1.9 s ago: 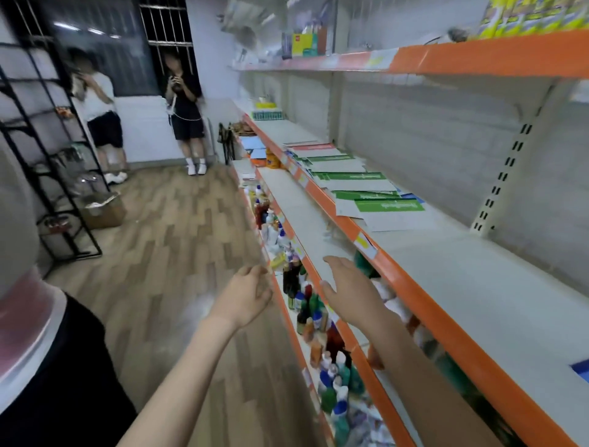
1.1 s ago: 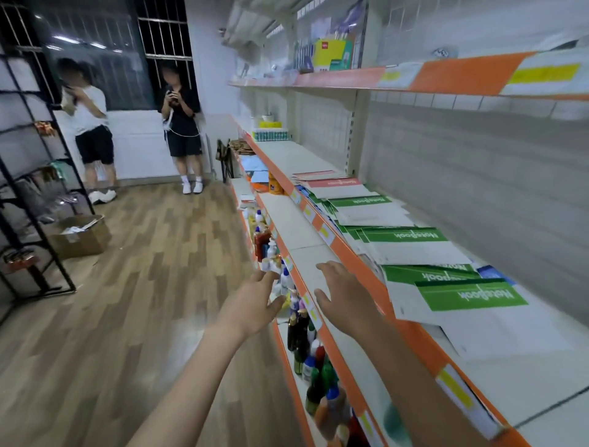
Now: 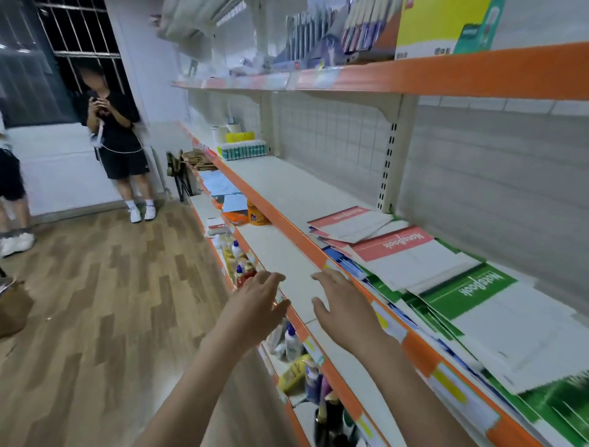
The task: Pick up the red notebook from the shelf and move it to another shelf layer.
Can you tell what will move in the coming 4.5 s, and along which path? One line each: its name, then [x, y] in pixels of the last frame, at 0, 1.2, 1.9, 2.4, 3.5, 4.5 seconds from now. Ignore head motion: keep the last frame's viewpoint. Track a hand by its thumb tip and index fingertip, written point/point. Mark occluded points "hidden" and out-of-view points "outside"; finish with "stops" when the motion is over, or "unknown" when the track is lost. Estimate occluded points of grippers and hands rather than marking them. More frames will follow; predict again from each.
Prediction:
red and white notebook bundle: [351, 224] [351, 224] [347, 211] [367, 217] [359, 223] [345, 221]
left hand: [291, 293]/[287, 268] [344, 217]/[343, 211] [349, 205]/[344, 198] [350, 217]/[349, 215] [358, 211]/[365, 203] [345, 208]/[352, 206]
right hand: [314, 292]/[310, 270] [350, 216]/[357, 204] [314, 211]/[346, 201] [351, 217]/[363, 194] [373, 218]/[380, 214] [355, 207]/[363, 205]

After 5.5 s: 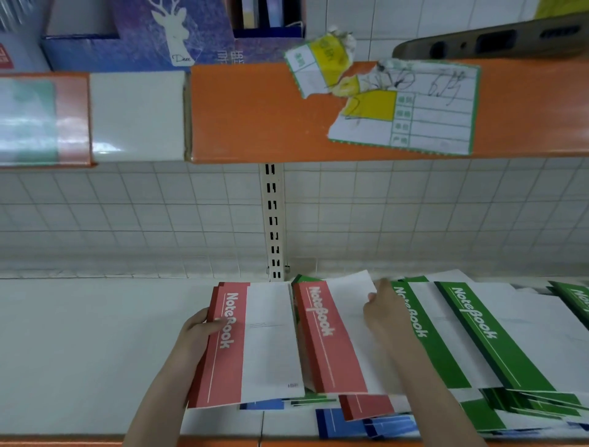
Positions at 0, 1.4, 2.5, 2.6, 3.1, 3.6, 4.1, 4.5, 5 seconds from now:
red and white notebook bundle: [248, 343] [273, 349] [264, 297] [265, 297] [290, 301] outside hidden hidden hidden
left hand: [227, 323]/[231, 313] [254, 323]/[257, 314] [250, 287]/[242, 282] [261, 293]/[247, 290] [285, 289]/[280, 277] [522, 345]/[537, 374] outside unknown
right hand: [374, 302]/[373, 291] [294, 293]/[294, 295] [287, 283]/[285, 271] [289, 285]/[287, 274] [329, 288]/[318, 296] outside unknown

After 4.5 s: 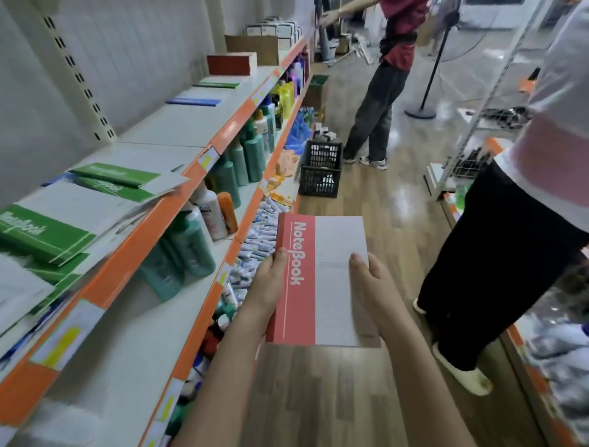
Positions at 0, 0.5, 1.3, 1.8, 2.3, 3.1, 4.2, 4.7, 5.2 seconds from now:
red and white notebook bundle: [324, 279] [327, 221] [323, 128] [330, 93] [296, 73] [264, 53] [249, 32] [242, 37] [241, 42]
left hand: [283, 249]/[297, 257] [297, 200]/[309, 209] [304, 113]/[308, 122] [311, 83]/[315, 91] [274, 70]/[274, 79] [239, 59]/[242, 65] [228, 39]/[235, 44] [222, 44]/[227, 53] [221, 49]/[224, 55]
right hand: [352, 253]/[339, 257] [347, 199]/[338, 205] [338, 113]/[331, 118] [339, 80]/[333, 86] [297, 66]/[296, 74] [254, 54]/[252, 58] [233, 36]/[231, 42] [229, 43]/[233, 47] [229, 46]/[228, 52]

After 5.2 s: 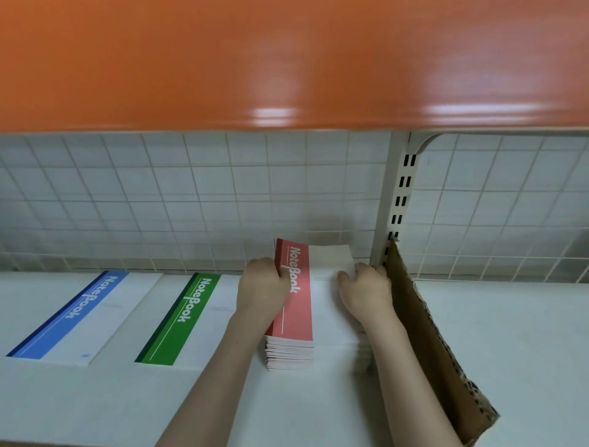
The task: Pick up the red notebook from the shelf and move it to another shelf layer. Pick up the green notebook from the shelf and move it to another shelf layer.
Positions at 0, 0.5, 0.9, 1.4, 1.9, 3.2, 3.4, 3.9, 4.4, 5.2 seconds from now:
left hand: [279, 264]/[275, 279] [287, 269]/[295, 280] [289, 274]/[296, 277] [212, 286]/[201, 269] [86, 337]/[83, 313] outside outside outside outside outside
right hand: [345, 268]/[351, 272] [347, 268]/[352, 270] [343, 268]/[347, 269] [306, 258]/[321, 250] [124, 318]/[143, 291] outside outside outside outside outside

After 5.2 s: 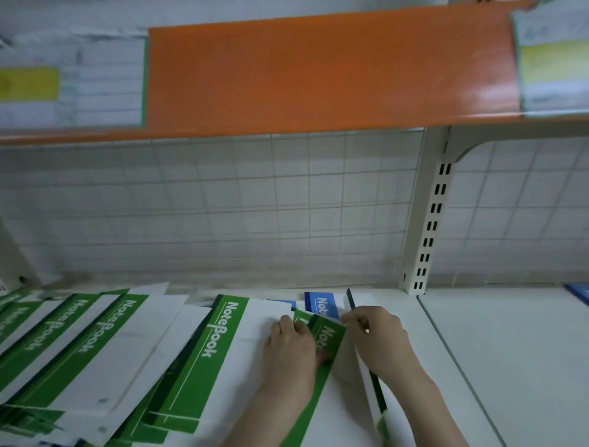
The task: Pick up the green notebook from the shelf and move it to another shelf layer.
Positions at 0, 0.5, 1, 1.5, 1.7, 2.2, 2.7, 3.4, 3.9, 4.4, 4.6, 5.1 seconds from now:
green and white notebook bundle: [368, 364] [351, 358] [334, 351] [329, 349] [331, 349] [313, 354] [298, 348] [299, 318] [274, 297] [281, 292] [333, 306] outside
left hand: [320, 344]/[299, 320] [306, 322]/[308, 318] [307, 288]/[307, 296] [303, 301]/[315, 299] [291, 298]/[286, 282] [284, 324]/[237, 302] [269, 301]/[262, 288] [257, 293]/[253, 271] [245, 285]/[239, 272] [257, 280]/[257, 276] [287, 277]/[298, 289] [562, 337]/[580, 360]
right hand: [357, 318]/[343, 322] [338, 310]/[329, 304] [315, 316]/[316, 322] [320, 325]/[305, 279] [320, 324]/[305, 289] [297, 321]/[282, 279] [289, 320]/[276, 282] [318, 303]/[325, 311] [296, 297]/[291, 311] [318, 296]/[321, 320] [367, 306]/[373, 325] outside

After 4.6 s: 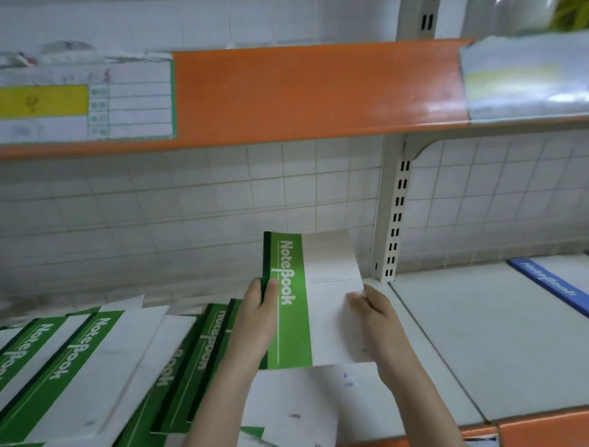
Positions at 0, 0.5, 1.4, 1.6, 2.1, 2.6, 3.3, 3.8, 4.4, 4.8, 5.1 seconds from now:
green and white notebook bundle: [317, 300] [575, 353] hidden hidden outside outside outside outside outside outside outside
left hand: [273, 274]/[284, 285] [508, 300]/[522, 317] outside outside outside outside outside outside outside outside outside
right hand: [349, 293]/[356, 310] outside unknown

